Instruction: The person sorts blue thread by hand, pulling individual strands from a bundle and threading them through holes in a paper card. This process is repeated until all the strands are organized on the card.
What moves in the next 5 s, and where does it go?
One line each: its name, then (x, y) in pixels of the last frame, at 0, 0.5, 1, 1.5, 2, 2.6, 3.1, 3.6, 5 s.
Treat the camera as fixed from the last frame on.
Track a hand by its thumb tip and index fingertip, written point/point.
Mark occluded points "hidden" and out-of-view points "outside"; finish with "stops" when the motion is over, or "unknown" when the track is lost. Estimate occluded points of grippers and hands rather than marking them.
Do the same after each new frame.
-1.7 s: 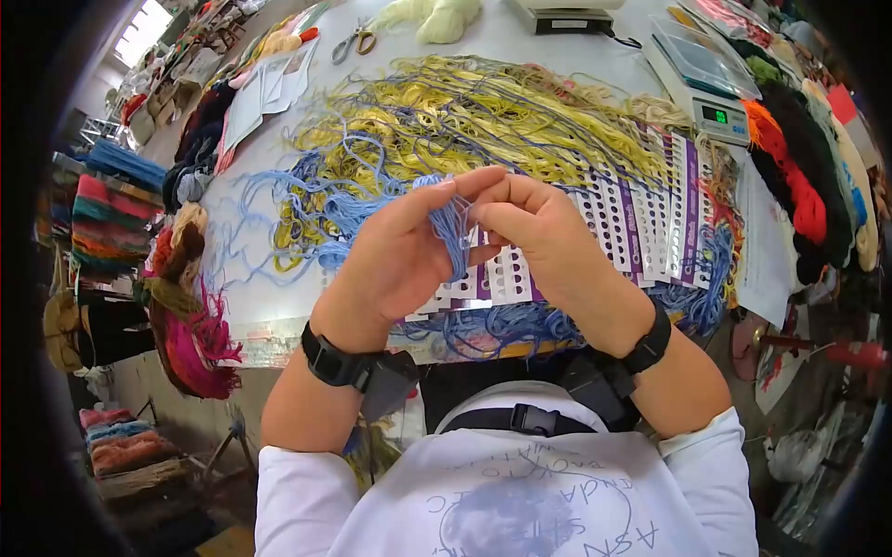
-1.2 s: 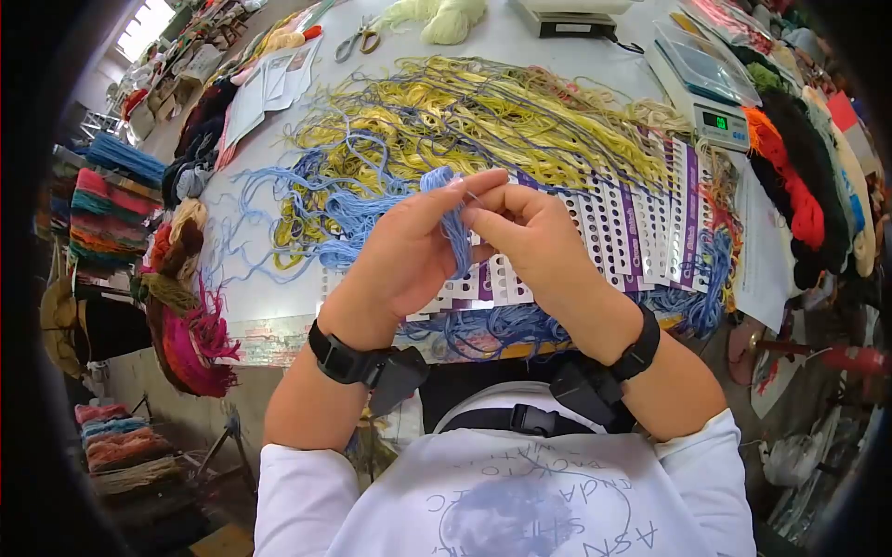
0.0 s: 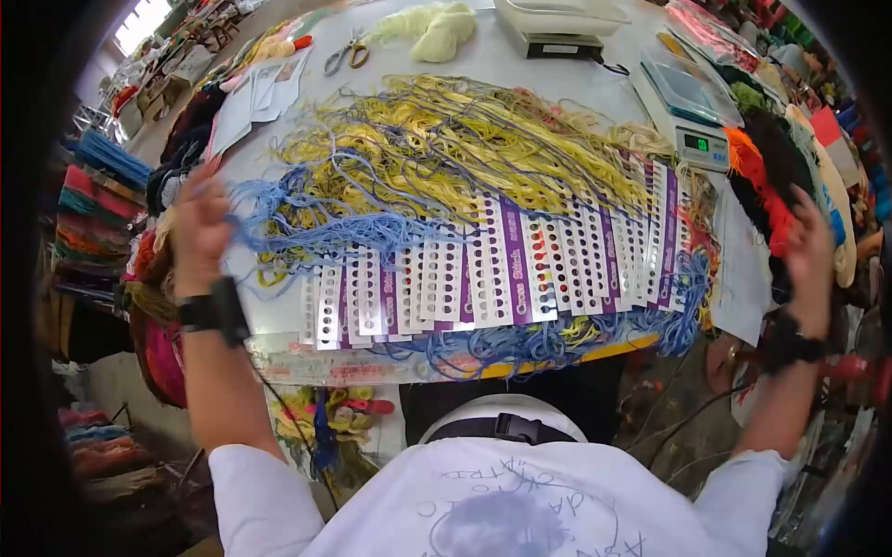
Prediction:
light blue thread bundle: (328, 227) (355, 226) (352, 227) (362, 212) (326, 217) (353, 222) (319, 210) (341, 240) (404, 222)
single blue thread strand: hidden hidden hidden hidden hidden hidden (499, 214) hidden (558, 221)
left hand: (207, 174)/(218, 166) (491, 242)/(494, 243) (465, 216)/(460, 222) (501, 229)/(496, 221) (262, 118)/(262, 121) (462, 203)/(509, 199) (388, 191)/(390, 226) (208, 161)/(205, 175) (549, 226)/(545, 230)
right hand: (804, 211)/(794, 196) (506, 237)/(509, 237) (521, 243)/(513, 226) (521, 227)/(522, 222) (525, 235)/(522, 227) (475, 236)/(464, 240) (547, 238)/(536, 237) (847, 282)/(846, 283) (575, 238)/(565, 231)

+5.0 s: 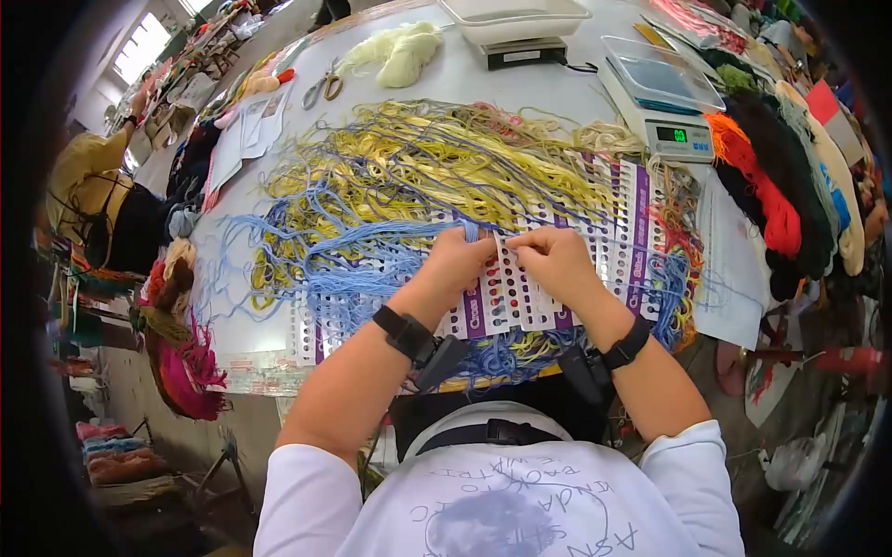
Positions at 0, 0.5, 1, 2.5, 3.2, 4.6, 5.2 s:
light blue thread bundle: (355, 251) (340, 250) (347, 251) (351, 237) (403, 234) (400, 237) (386, 239)
single blue thread strand: (505, 237) (502, 230) (421, 220) hidden hidden hidden hidden
left hand: (495, 242)/(491, 247) (463, 209)/(461, 206) (292, 175)/(284, 185) (199, 199)/(195, 213) (520, 249)/(514, 253) (531, 241)/(521, 234) (329, 144)/(345, 138)
right hand: (521, 252)/(513, 246) (528, 235)/(532, 232) (532, 247)/(527, 234) (858, 289)/(858, 277) (534, 240)/(535, 243) (546, 236)/(545, 229) (546, 243)/(546, 237)

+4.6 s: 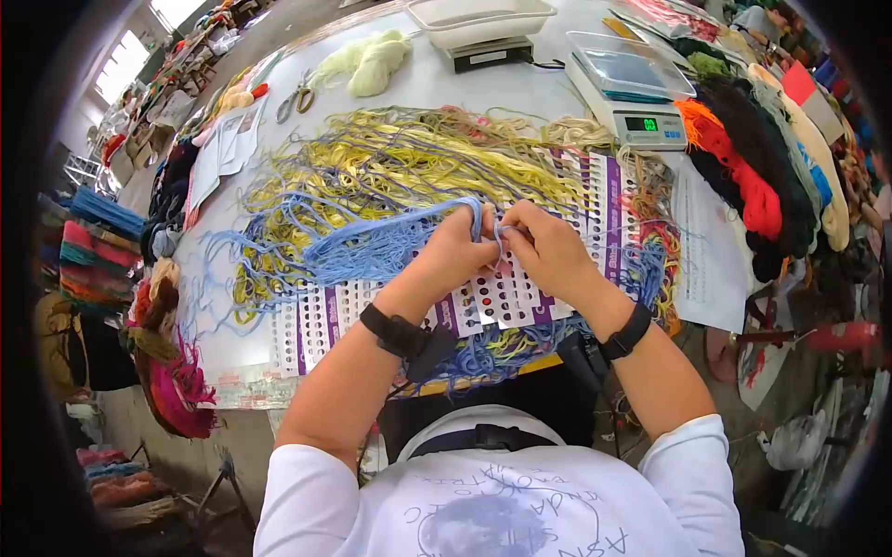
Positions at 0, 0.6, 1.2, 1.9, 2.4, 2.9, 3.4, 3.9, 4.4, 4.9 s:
light blue thread bundle: (369, 244) (357, 246) (352, 249) (318, 259) (368, 241) (374, 244) (355, 224) (411, 227) (363, 205) (362, 239)
white and purple perforated thread card: hidden hidden hidden hidden hidden hidden (548, 277) (534, 278) (464, 238) (528, 262)
single blue thread strand: hidden hidden hidden (801, 298) (507, 240) (511, 248) (507, 231) (507, 236) (495, 218) (527, 214)
left hand: (499, 239)/(489, 232) (297, 156)/(312, 150) (434, 225)/(487, 223) (157, 231)/(156, 245) (498, 249)/(502, 253) (508, 243)/(503, 247) (426, 189)/(431, 192) (434, 204)/(425, 207) (421, 204)/(409, 206) (504, 228)/(493, 224)
right hand: (514, 233)/(513, 226) (516, 240)/(516, 234) (466, 259)/(459, 264) (847, 293)/(849, 307) (519, 238)/(522, 238) (523, 257)/(520, 248) (540, 246)/(542, 241) (534, 249)/(532, 235) (541, 234)/(542, 230) (549, 247)/(555, 219)

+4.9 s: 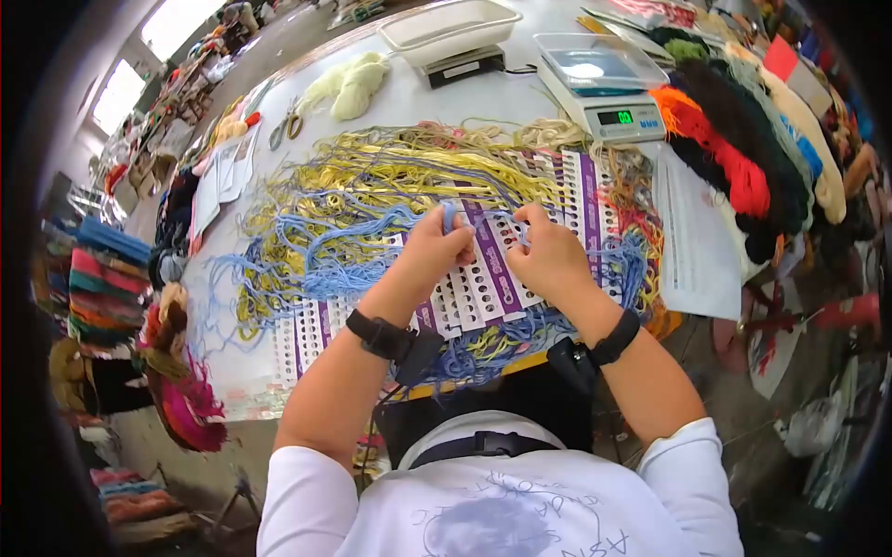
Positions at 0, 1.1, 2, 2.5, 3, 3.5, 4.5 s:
light blue thread bundle: (341, 253) (312, 273) (332, 264) (326, 260) (345, 259) (329, 268) (264, 263)
white and purple perforated thread card: (491, 262) (481, 281) stops
single blue thread strand: (495, 217) (462, 234) (506, 191) (453, 236) (405, 240) hidden hidden
left hand: (473, 233)/(463, 230) (408, 238)/(395, 237) (445, 231)/(429, 229) (441, 218)/(418, 217) (277, 217)/(271, 228) (263, 184)/(262, 183) (299, 229)/(331, 212)
right hand: (520, 247)/(524, 219) (507, 252)/(505, 225) (579, 144)/(566, 133) (464, 259)/(479, 241) (483, 257)/(491, 239) (473, 262)/(480, 246) (404, 212)/(414, 219)

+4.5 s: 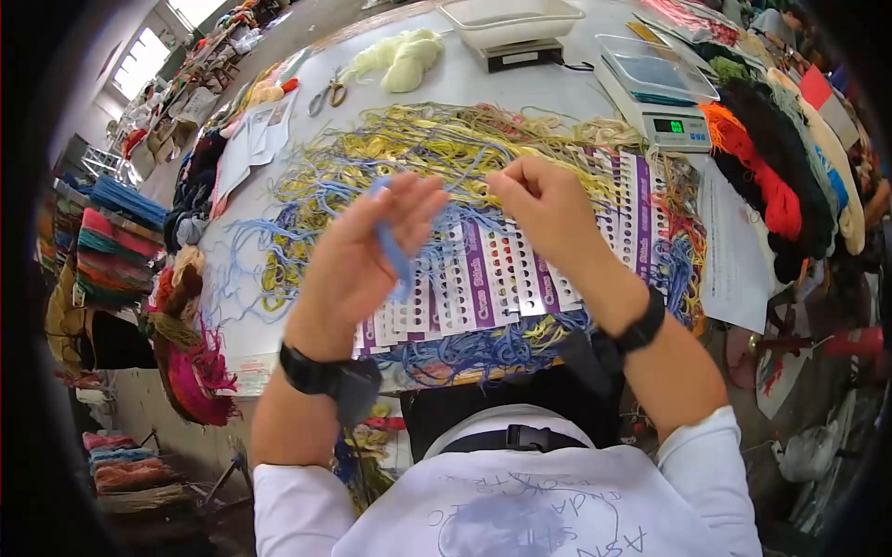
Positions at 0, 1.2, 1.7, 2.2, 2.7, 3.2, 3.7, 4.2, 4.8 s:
light blue thread bundle: (328, 223) (358, 250) (389, 220) (422, 174) (430, 218) (403, 232) (395, 223) (412, 222) (387, 209)
single blue thread strand: hidden (779, 300) (602, 222) (611, 217) (573, 214) (572, 223) (562, 213) (560, 213) hidden
left hand: (377, 189)/(412, 176) (195, 228)/(191, 238) (524, 210)/(524, 194) (440, 119)/(439, 114) (563, 223)/(566, 223) (566, 221)/(563, 223) (494, 172)/(500, 174) (522, 178)/(510, 186) (487, 171)/(510, 166)
right hand: (491, 187)/(496, 196) (853, 289)/(855, 304) (654, 200)/(649, 206) (619, 223)/(615, 228) (579, 219)/(580, 223) (585, 238)/(579, 228) (600, 230)/(601, 227) (595, 224)/(593, 217) (565, 221)/(562, 217)

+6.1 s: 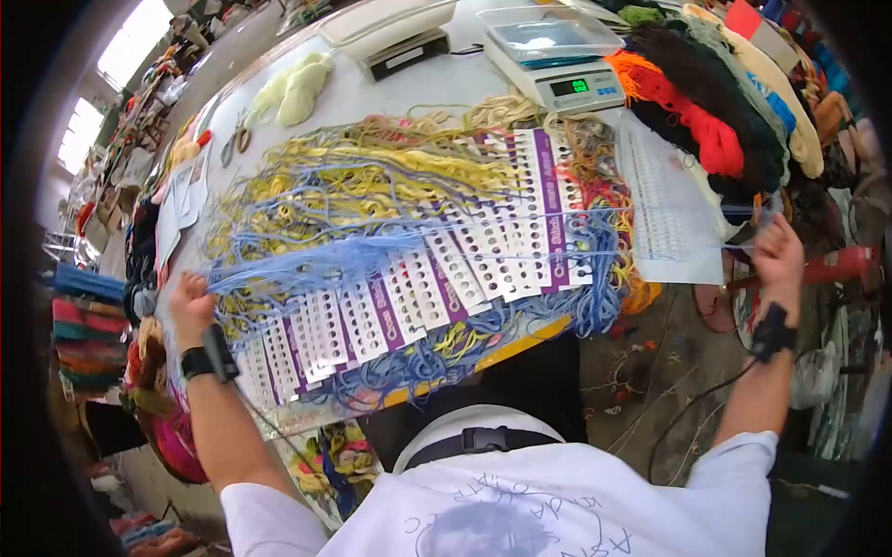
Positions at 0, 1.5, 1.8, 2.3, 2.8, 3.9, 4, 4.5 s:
light blue thread bundle: (314, 265) (321, 247) (323, 231) (355, 237) (309, 220) (329, 237) (300, 260) (331, 241)
single blue thread strand: (655, 212) (477, 212) (479, 203) (432, 209) hidden hidden hidden hidden
single blue thread strand: hidden hidden hidden hidden hidden (679, 221) (742, 251) (501, 196)
left hand: (193, 280)/(196, 279) (438, 201)/(439, 206) (421, 186)/(424, 184) (334, 176)/(319, 187) (387, 179)/(429, 167) (182, 247)/(182, 241) (159, 256)/(157, 245) (474, 210)/(483, 212)
right hand: (779, 218)/(787, 237) (513, 224)/(506, 210) (510, 213)/(509, 212) (515, 218)/(507, 212) (470, 211)/(466, 210) (784, 219)/(790, 240) (815, 235)/(819, 252) (524, 190)/(520, 192)

